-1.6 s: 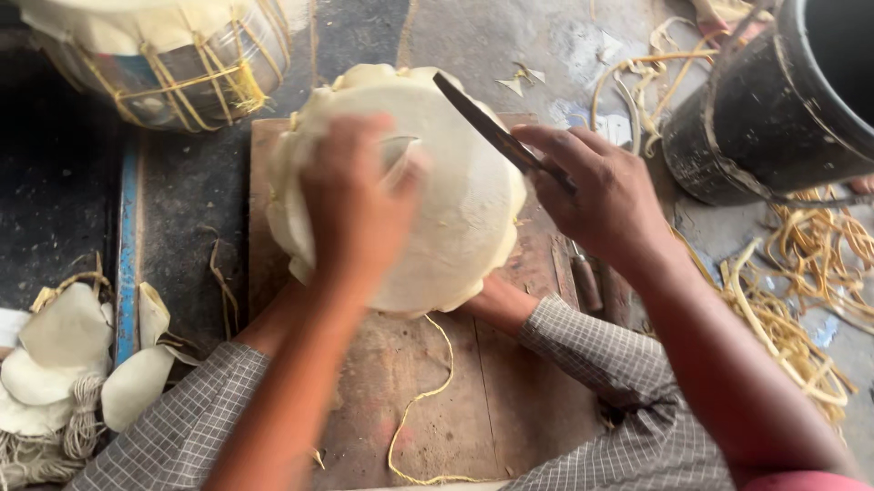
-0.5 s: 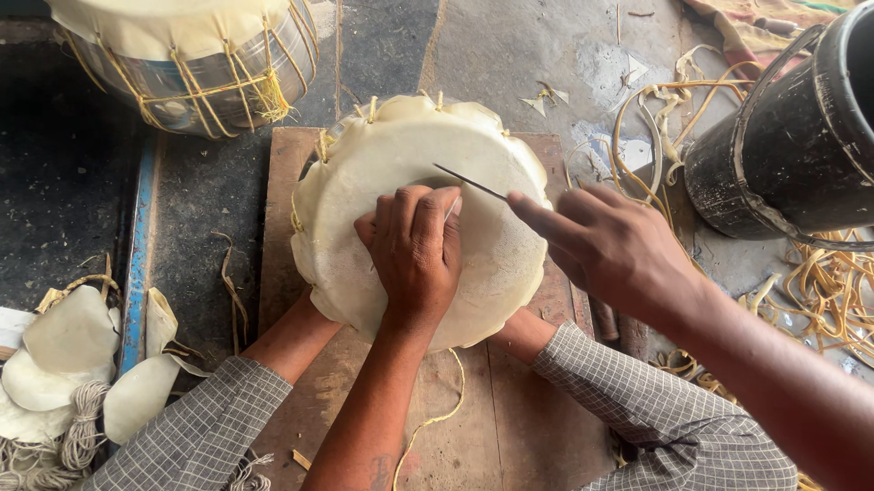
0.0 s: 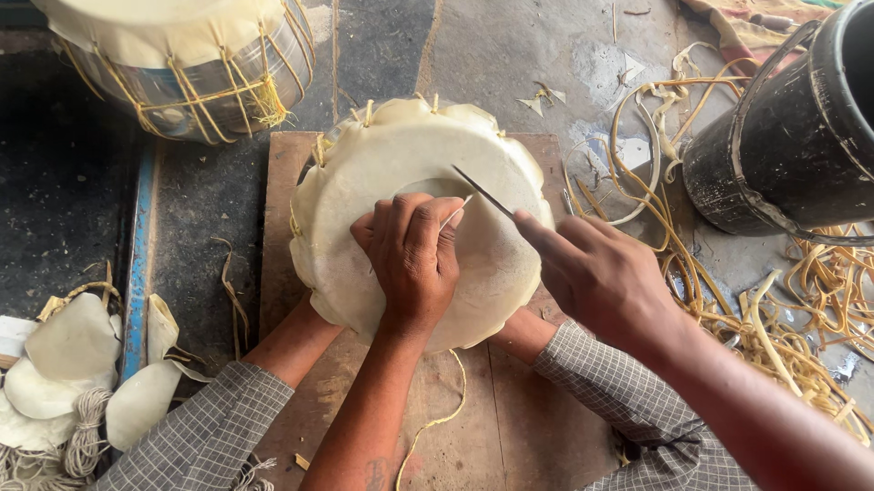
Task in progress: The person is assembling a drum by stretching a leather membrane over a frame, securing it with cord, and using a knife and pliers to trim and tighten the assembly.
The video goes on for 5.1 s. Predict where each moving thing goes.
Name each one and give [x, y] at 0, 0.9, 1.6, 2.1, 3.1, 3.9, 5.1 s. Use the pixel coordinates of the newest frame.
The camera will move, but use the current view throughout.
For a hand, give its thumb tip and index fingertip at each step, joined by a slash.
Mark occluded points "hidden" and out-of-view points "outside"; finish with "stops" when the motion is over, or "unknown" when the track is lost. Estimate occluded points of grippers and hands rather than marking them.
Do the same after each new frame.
long knife: [513, 218] [512, 247] [564, 181] [562, 183] [510, 237] [514, 258] [558, 267]
round hide cutout: [468, 221] [471, 224] [451, 238] [463, 217] [464, 236] [473, 233] [466, 278]
left hand: [456, 211]/[458, 204] [457, 219]/[458, 215] [272, 266]/[301, 235] [480, 193]/[462, 166] [462, 219]/[467, 211] [463, 220]/[466, 215] [298, 134]/[301, 120]
right hand: [542, 255]/[517, 214] [528, 289]/[518, 248] [569, 170]/[575, 127] [573, 219]/[576, 160] [540, 280]/[519, 236] [533, 304]/[520, 257] [566, 262]/[576, 226]

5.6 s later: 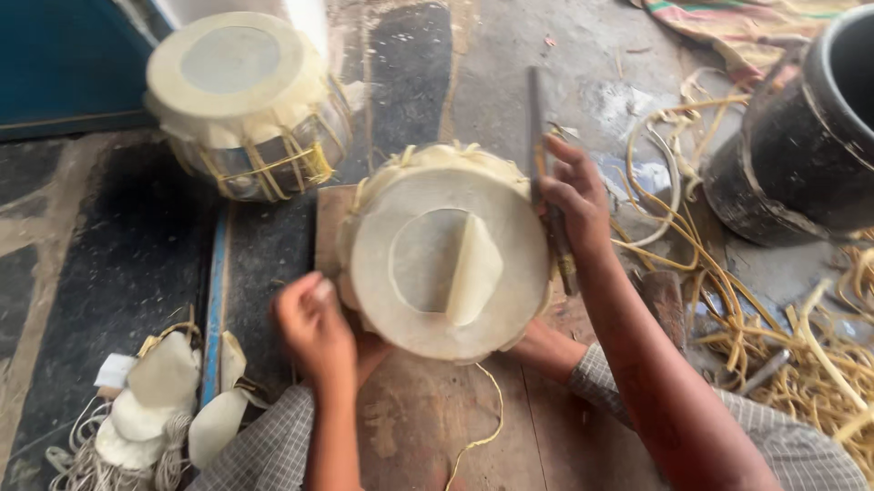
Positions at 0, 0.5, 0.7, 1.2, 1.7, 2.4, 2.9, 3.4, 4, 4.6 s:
steel drum with hide head: [448, 254] [444, 243] [444, 243] [444, 243] [444, 243] [444, 243] [444, 243] [449, 258] [440, 234] [440, 234]
long knife: [546, 191] [516, 209] [493, 216] [514, 231] [519, 248] [516, 262] [574, 269] [545, 183] [554, 213] [493, 217]
round hide cutout: [474, 270] [465, 259] [466, 246] [457, 239] [456, 235] [454, 237] [484, 259] [484, 259] [476, 251] [467, 257]
left hand: [329, 288]/[315, 277] [469, 220]/[466, 216] [466, 221]/[462, 216] [464, 221]/[464, 215] [465, 222]/[466, 219] [462, 225]/[463, 222] [326, 181]/[333, 185] [355, 303]/[351, 284] [457, 244]/[451, 201] [463, 220]/[457, 221]
right hand: [549, 184]/[550, 143] [551, 238]/[516, 207] [544, 249]/[501, 214] [551, 265]/[520, 229] [550, 282]/[523, 245] [527, 289]/[517, 251] [570, 270]/[585, 240] [545, 178]/[544, 141] [569, 235]/[560, 194] [544, 246]/[499, 214]

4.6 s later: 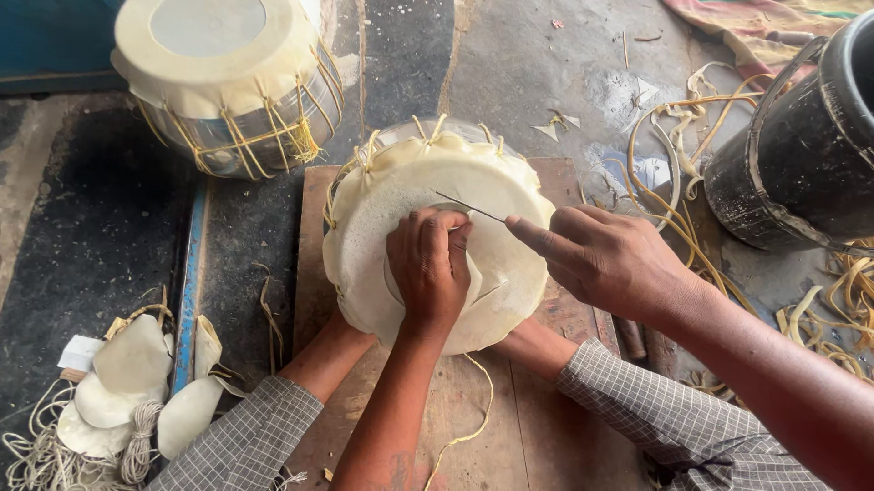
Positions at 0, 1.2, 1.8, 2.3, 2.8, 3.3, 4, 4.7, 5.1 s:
long knife: [503, 222] [530, 249] [529, 259] [527, 275] [572, 273] [554, 162] [517, 218] [529, 240] [533, 253]
round hide cutout: [472, 270] [471, 261] [473, 253] [476, 252] [462, 266] [462, 266] [484, 249] stops
left hand: [468, 222]/[461, 224] [469, 230]/[463, 233] [469, 232]/[465, 236] [471, 236]/[462, 239] [415, 251]/[394, 237] [332, 297]/[339, 281] [476, 221]/[475, 214] [472, 224]/[481, 215] [468, 224]/[477, 213]
right hand: [556, 257]/[510, 220] [562, 287]/[535, 246] [554, 294]/[533, 259] [536, 296]/[527, 256] [568, 284]/[585, 255] [563, 165]/[562, 118] [559, 249]/[522, 216] [559, 271]/[536, 244] [555, 283]/[534, 250]

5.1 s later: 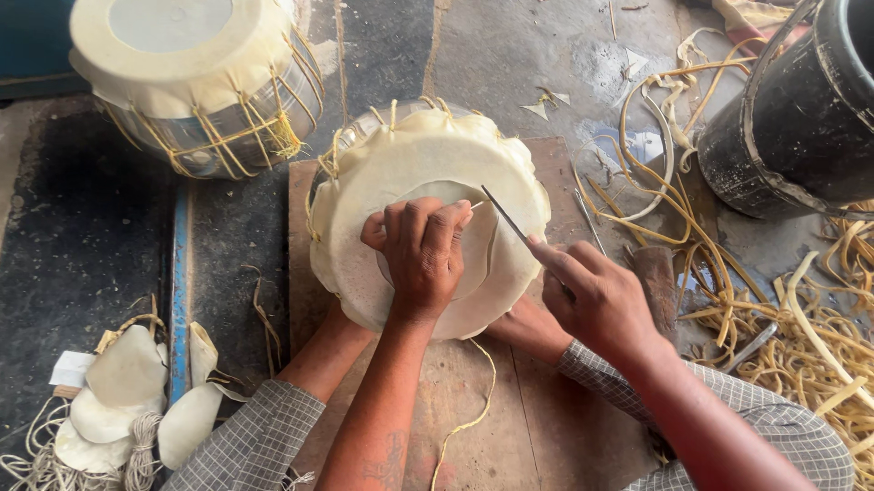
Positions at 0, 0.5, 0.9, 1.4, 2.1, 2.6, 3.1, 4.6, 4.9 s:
steel drum with hide head: [430, 221] [430, 221] [430, 221] [430, 221] [432, 227] [426, 220] [425, 203] stops
long knife: [527, 243] [530, 255] [524, 270] [521, 304] [564, 240] [546, 154] [544, 217] [521, 231] [516, 219]
round hide cutout: [477, 240] [478, 240] [477, 241] [477, 247] [416, 229] [416, 229] [461, 203] [463, 193] [467, 193]
left hand: [458, 218]/[467, 206] [459, 218]/[466, 207] [462, 218]/[464, 207] [464, 217]/[460, 210] [329, 167]/[321, 138] [381, 257]/[345, 228] [458, 198]/[458, 184] stops
right hand: [552, 272]/[528, 240] [549, 284]/[531, 247] [530, 291]/[524, 251] [514, 307]/[524, 268] [567, 216]/[571, 183] [535, 135]/[539, 94] [547, 228]/[522, 193] [538, 261]/[516, 229] [524, 246]/[509, 210]

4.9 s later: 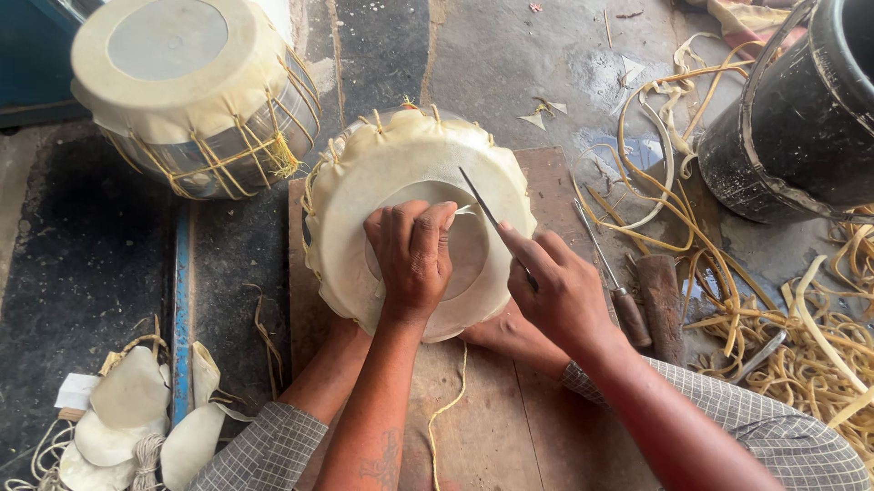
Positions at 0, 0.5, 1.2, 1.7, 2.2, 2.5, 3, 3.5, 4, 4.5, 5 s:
steel drum with hide head: [419, 224] [419, 224] [419, 224] [419, 224] [419, 224] [419, 224] [419, 224] [421, 236] [408, 220] [430, 227] [440, 218]
long knife: [505, 237] [504, 251] [508, 286] [504, 275] [497, 263] [496, 274] [654, 275] [649, 304] stops
round hide cutout: [462, 211] [462, 214] [466, 219] [466, 222] [453, 229] [421, 241] [211, 322] [240, 361] stops
left hand: [448, 214]/[451, 203] [445, 216]/[451, 205] [447, 216]/[449, 207] [446, 215]/[446, 209] [435, 215]/[433, 209] [398, 215]/[394, 204] [200, 302]/[190, 285] [318, 227]/[294, 193] [368, 211]/[308, 150] [385, 229]/[374, 197] [416, 244]/[400, 246]
right hand: [519, 263]/[503, 227] [513, 270]/[506, 234] [502, 290]/[515, 251] [501, 284]/[522, 246] [494, 271]/[525, 233] [492, 280]/[523, 243] [649, 276]/[660, 260] [534, 225]/[524, 216] [561, 319]/[553, 297] [470, 307]/[445, 268] [439, 307]/[438, 258]

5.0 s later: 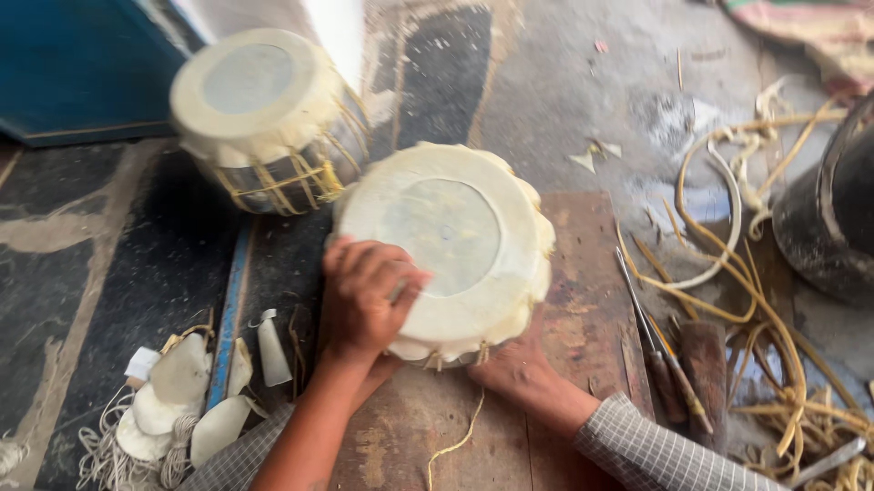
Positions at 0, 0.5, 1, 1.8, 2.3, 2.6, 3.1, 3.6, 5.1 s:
steel drum with hide head: [442, 255] [420, 317] [443, 283] [437, 271] [439, 272] [460, 257] [452, 253] [459, 244] [487, 264]
left hand: [428, 275]/[416, 274] [440, 293]/[410, 298] [382, 209]/[372, 188] [385, 215]/[377, 196] [379, 217]/[380, 200] [339, 220]/[377, 203] [324, 227]/[371, 200] [389, 217]/[363, 183] [497, 233]/[467, 175]
right hand: [447, 337]/[451, 290] [474, 216]/[470, 225] [425, 238]/[429, 244] [509, 208]/[508, 200] [464, 239]/[495, 166] [390, 280]/[380, 210] [375, 266]/[373, 205] outside/[440, 436] [468, 387]/[463, 387]

